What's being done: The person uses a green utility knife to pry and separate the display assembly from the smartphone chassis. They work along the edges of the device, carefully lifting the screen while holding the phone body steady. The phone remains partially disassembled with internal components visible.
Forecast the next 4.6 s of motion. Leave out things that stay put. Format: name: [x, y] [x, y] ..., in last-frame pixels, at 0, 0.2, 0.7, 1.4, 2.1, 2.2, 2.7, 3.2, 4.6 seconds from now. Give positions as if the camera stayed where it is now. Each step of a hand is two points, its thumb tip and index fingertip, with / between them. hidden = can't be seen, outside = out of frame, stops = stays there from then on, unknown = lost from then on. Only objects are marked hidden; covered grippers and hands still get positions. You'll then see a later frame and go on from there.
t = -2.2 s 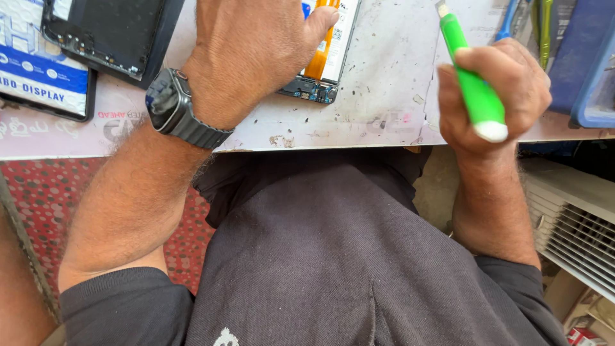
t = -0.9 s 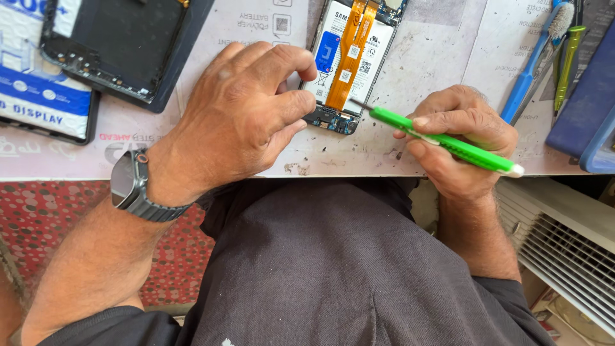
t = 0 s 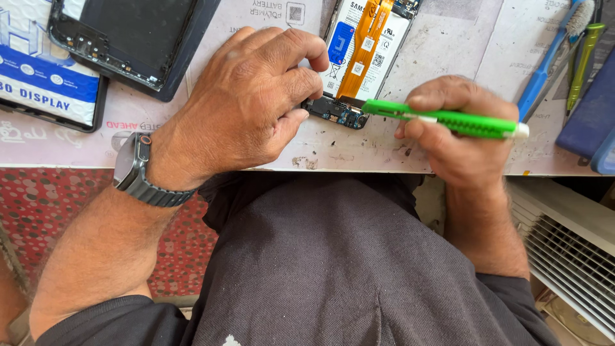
green utility knife: [437, 118] [444, 103] [442, 113] [445, 107] [450, 112] [453, 109] [466, 121] [470, 119] [440, 164]
opened smartphone: [366, 48] [366, 49] [365, 56] [368, 51] [361, 51] [368, 41] [368, 41] [368, 41] [381, 53]
small black plastic board cover: [331, 111] [331, 111] [331, 111] [331, 111] [316, 109] [308, 107] [254, 94] [170, 73] [121, 16]
left hand: [304, 106]/[307, 97] [298, 105]/[305, 96] [316, 127]/[316, 100] [324, 125]/[322, 100] [318, 128]/[310, 118] [304, 136]/[292, 121] outside [151, 117]/[154, 107] [320, 138]/[322, 115]
right hand: [412, 118]/[416, 103] [424, 104]/[423, 94] [420, 112]/[423, 102] [428, 103]/[422, 94] [436, 108]/[432, 106] [443, 109]/[440, 105] [457, 120]/[453, 115] [461, 121]/[456, 114] [418, 153]/[429, 141]

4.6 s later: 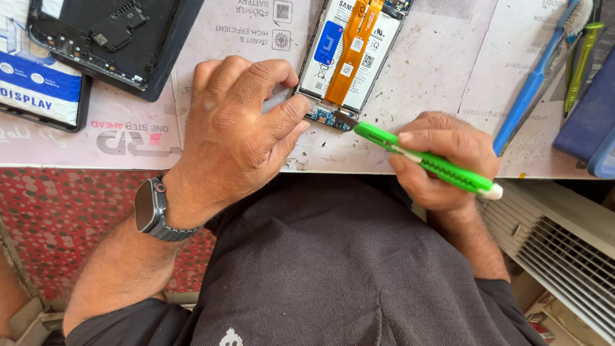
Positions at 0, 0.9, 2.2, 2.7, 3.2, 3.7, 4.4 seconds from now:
green utility knife: [421, 157] [501, 231] [433, 176] [437, 160] [434, 142] [444, 139] [461, 166]
opened smartphone: [357, 44] [360, 55] [345, 41] [355, 34] [353, 26] [350, 26] [358, 28]
left hand: [304, 129]/[304, 106] [334, 121]/[286, 99] [305, 101]/[299, 72] [316, 96]/[303, 71] [315, 94]/[302, 63] [304, 81]/[300, 62] [298, 83]/[302, 59]
right hand: [400, 146]/[410, 134] [418, 167]/[439, 151] [402, 148]/[409, 138] [389, 135]/[397, 132] [402, 133]/[406, 125] [414, 133]/[420, 120] [411, 142]/[423, 128]

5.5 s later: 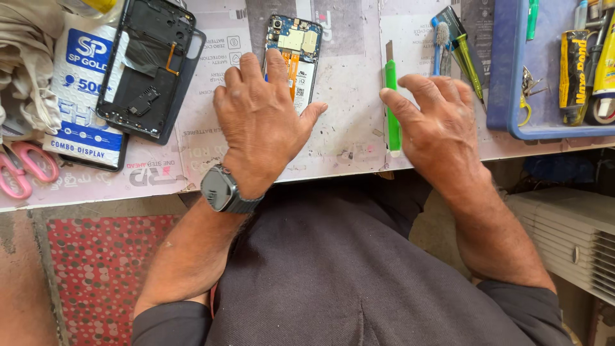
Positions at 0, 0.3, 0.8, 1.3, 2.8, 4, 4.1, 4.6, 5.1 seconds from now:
green utility knife: [392, 101] [392, 101] [392, 101] [392, 101] [392, 101] [392, 101] [392, 101] [392, 101] [435, 45]
opened smartphone: [293, 79] [293, 80] [294, 72] [317, 60] [286, 81] [283, 94] [279, 93] [286, 78] [292, 67]
left hand: [322, 107]/[266, 53] [312, 99]/[264, 43] [314, 98]/[255, 18] [324, 98]/[294, 24] [285, 92]/[285, 44] [263, 74]/[297, 37] [270, 69]/[295, 41] [283, 64]/[302, 40] [293, 51]/[308, 33]
right hand: [399, 104]/[386, 90] [354, 122]/[357, 97] [320, 70]/[326, 48] [331, 65]/[322, 61] [294, 138]/[294, 105] [316, 131]/[308, 121] [315, 134]/[312, 120] [428, 104]/[437, 91] [374, 110]/[395, 65]

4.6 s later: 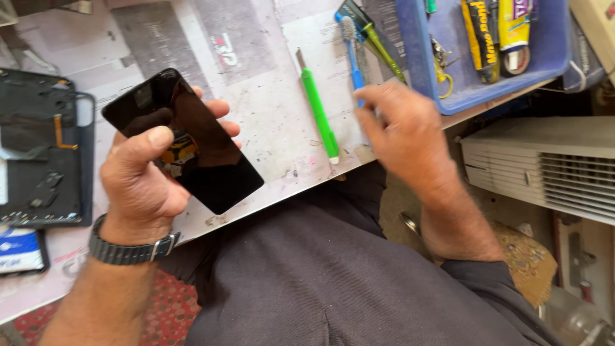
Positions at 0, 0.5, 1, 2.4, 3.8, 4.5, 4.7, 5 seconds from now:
green utility knife: [317, 108] [314, 100] [276, 117] outside outside [205, 8] [203, 4] outside
opened smartphone: [184, 141] [187, 127] [186, 136] [189, 107] stops
left hand: [171, 133]/[189, 90] [178, 115]/[194, 77] [158, 111]/[182, 70] [131, 83]/[175, 75] [130, 87]/[174, 77] [130, 83]/[170, 77] [132, 83]/[172, 77] [138, 83]/[179, 78]
right hand: [354, 109]/[358, 95] [304, 125]/[307, 77] [319, 145]/[300, 124] [241, 82]/[240, 61] [221, 76]/[220, 58] [227, 88]/[223, 66] [226, 84]/[224, 63] [222, 78]/[219, 56]

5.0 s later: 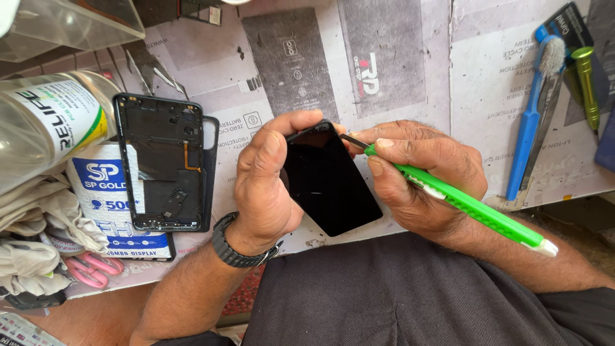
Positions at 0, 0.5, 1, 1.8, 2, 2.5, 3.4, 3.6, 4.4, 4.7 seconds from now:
green utility knife: [448, 193] [454, 191] [455, 193] [459, 181] [460, 180] [483, 167] [476, 162] [478, 163] [474, 178] [479, 182]
opened smartphone: [327, 178] [329, 184] [329, 186] [329, 193] [327, 194] [332, 206] [330, 209] stops
left hand: [273, 141]/[315, 125] [280, 143]/[321, 131] [280, 144]/[321, 133] [286, 142]/[330, 130] [286, 140]/[332, 128] [294, 139]/[355, 134] [293, 135]/[366, 133] [294, 134]/[366, 132] [295, 137]/[365, 159] [297, 138]/[366, 162]
right hand: [374, 154]/[387, 140] [375, 152]/[387, 138] [376, 155]/[389, 141] [373, 156]/[378, 141] [371, 160]/[376, 143] [377, 171]/[378, 148] [374, 163]/[377, 147] [373, 162]/[376, 146] [370, 165]/[371, 156] [372, 165]/[374, 156]

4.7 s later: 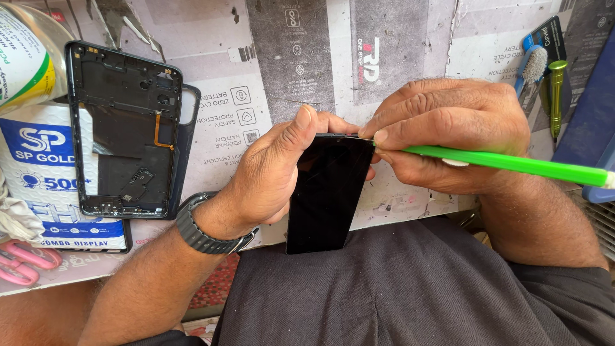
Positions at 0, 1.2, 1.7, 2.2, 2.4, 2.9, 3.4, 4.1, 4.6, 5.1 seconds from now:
green utility knife: [490, 161] [497, 160] [495, 162] [497, 156] [497, 158] [499, 155] [495, 163] [499, 171] [503, 164] [472, 164]
opened smartphone: [327, 192] [329, 193] [327, 192] [329, 192] [329, 191] [328, 193] [328, 192] [326, 191] [326, 177] [329, 173]
left hand: [300, 111]/[364, 143] [315, 124]/[353, 148] [315, 122]/[328, 148] [317, 128]/[325, 147] [317, 129]/[325, 148] [317, 128]/[324, 146] [315, 126]/[322, 148] [310, 124]/[317, 145] [308, 115]/[302, 136] [289, 107]/[290, 133]
right hand: [378, 144]/[384, 133] [386, 139]/[394, 134] [385, 142]/[392, 137] [386, 151]/[392, 136] [384, 153]/[391, 135] [387, 140]/[393, 134] [389, 146]/[394, 139] [390, 144]/[406, 139] [415, 142]/[426, 126] [398, 146]/[406, 135]

